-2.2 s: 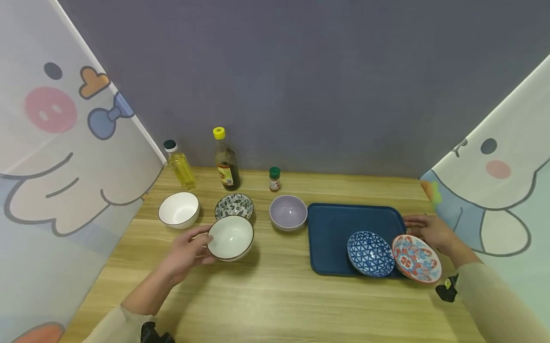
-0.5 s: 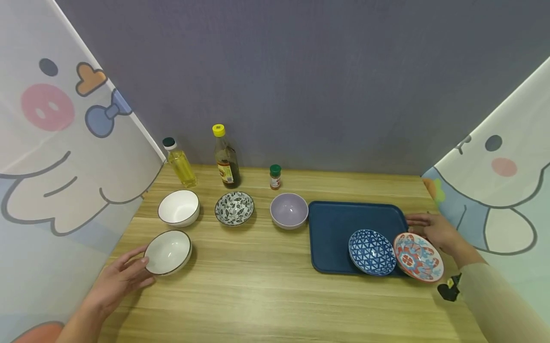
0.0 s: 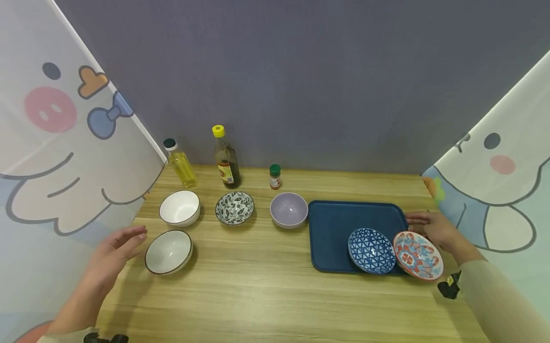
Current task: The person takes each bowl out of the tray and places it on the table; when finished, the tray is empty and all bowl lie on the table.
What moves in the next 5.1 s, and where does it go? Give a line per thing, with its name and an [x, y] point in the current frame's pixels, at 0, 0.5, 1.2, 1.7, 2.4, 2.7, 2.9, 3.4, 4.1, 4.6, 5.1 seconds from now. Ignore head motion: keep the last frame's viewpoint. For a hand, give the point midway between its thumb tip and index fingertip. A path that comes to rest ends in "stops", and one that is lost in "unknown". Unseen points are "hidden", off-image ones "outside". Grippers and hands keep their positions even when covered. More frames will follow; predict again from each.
blue geometric patterned bowl: [371, 252] [371, 252] [371, 252] [371, 252] [371, 252] [372, 252] [372, 252] [372, 253] [371, 252] [355, 243] [310, 233]
left hand: [138, 235] [211, 211] [319, 234] [343, 240] [358, 248] [360, 250] [361, 250] [361, 247] [359, 244] [339, 234] [291, 226]

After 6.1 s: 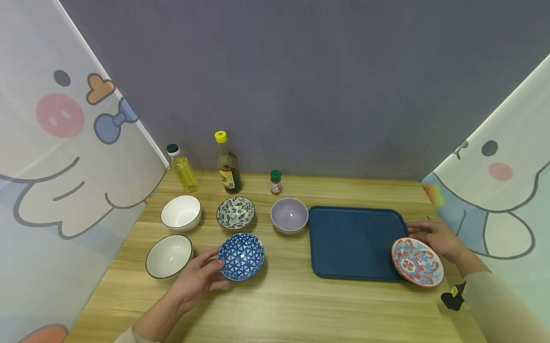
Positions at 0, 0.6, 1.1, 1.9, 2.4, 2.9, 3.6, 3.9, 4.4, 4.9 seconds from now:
left hand: [220, 258] [213, 260] [212, 260] [216, 238] [261, 208] [322, 214] [378, 243] [389, 248] [399, 255] [404, 260]

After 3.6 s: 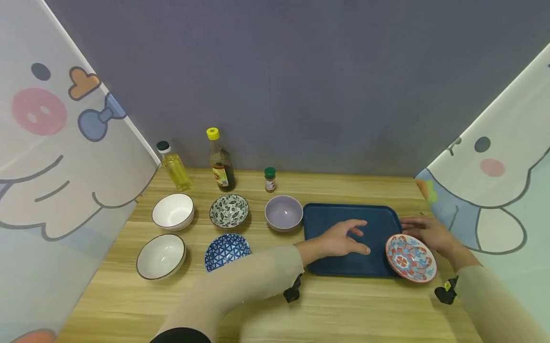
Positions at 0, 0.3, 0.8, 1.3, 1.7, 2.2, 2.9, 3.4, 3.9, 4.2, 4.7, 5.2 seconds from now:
red and blue floral bowl: [411, 258] [411, 258] [411, 258] [411, 258] [411, 259] [413, 259] [408, 261] [393, 264] [362, 259] [334, 252] [297, 251] [292, 257]
left hand: [373, 241] [384, 245] [394, 252] [398, 257] [401, 258] [401, 258] [396, 255] [377, 254] [346, 250] [319, 244] [282, 245] [278, 250]

